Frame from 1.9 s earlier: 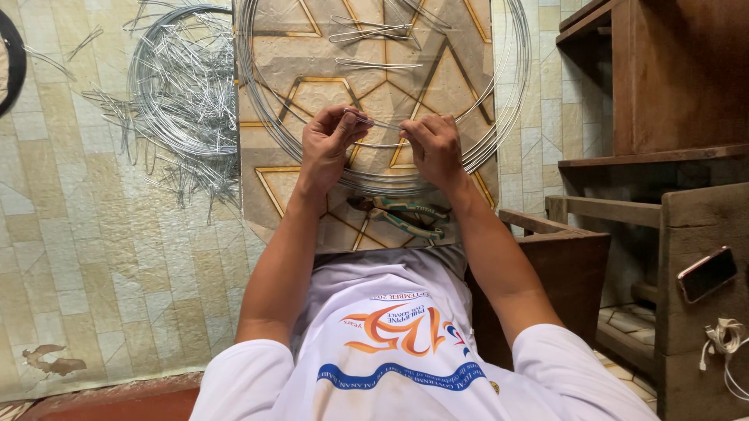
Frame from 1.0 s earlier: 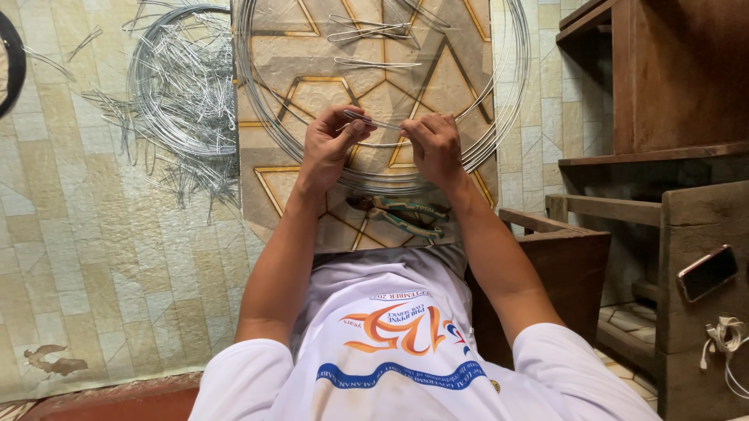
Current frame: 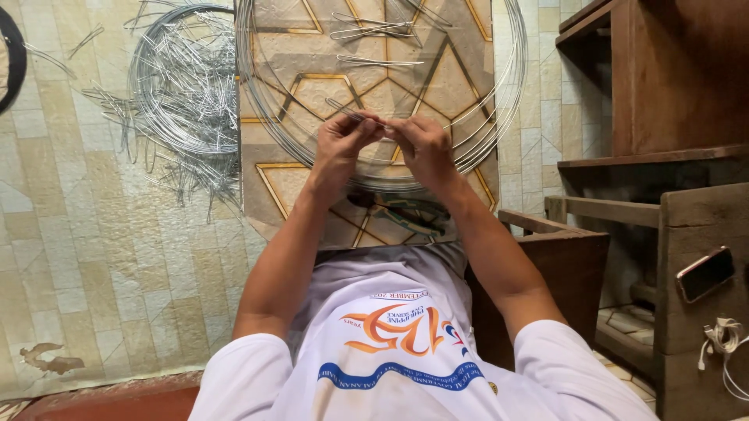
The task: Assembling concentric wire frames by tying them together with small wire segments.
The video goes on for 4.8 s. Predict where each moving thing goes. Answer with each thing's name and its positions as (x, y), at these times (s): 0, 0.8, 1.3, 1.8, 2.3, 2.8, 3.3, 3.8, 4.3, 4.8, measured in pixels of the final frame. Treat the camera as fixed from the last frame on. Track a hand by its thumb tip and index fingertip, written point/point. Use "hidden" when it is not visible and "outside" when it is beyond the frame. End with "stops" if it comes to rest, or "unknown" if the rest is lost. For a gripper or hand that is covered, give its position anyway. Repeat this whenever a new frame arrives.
bunch of short folded wire ties: (357, 115) (340, 112) (336, 108) (336, 109) (340, 111) (343, 113) (347, 116) (281, 95) (375, 97) (384, 97)
left hand: (375, 121)/(378, 117) (370, 128)/(369, 122) (367, 126)/(367, 121) (369, 125)/(367, 120) (373, 127)/(371, 121) (372, 128)/(373, 123) (377, 131)/(380, 126) (321, 96)/(322, 95) (363, 110)/(361, 103) (377, 177)/(376, 158)
right hand: (387, 131)/(383, 123) (380, 137)/(377, 132) (396, 139)/(393, 131) (391, 137)/(389, 134) (394, 134)/(392, 133) (398, 136)/(392, 132) (397, 136)/(390, 132) (391, 143)/(387, 139) (397, 144)/(395, 138) (409, 145)/(408, 140)

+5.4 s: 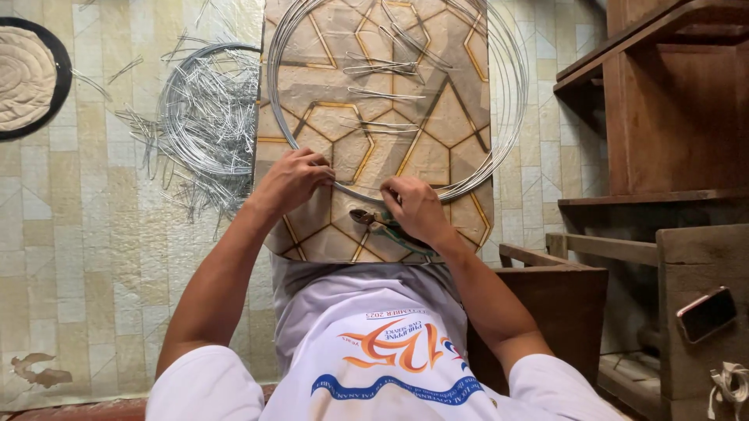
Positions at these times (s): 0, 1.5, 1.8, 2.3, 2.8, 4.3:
single silver wire ring: hidden (398, 56) (401, 48) (379, 44) stops
left hand: (332, 184)/(330, 182) (381, 163)/(387, 143) (388, 148)/(392, 146) (387, 150)/(388, 145) (390, 150)/(391, 146) (395, 162)/(392, 158)
right hand: (381, 194)/(381, 192) (387, 147)/(383, 142) (388, 147)/(384, 140) (388, 149)/(397, 139) (404, 135)/(443, 132) (392, 140)/(414, 137)

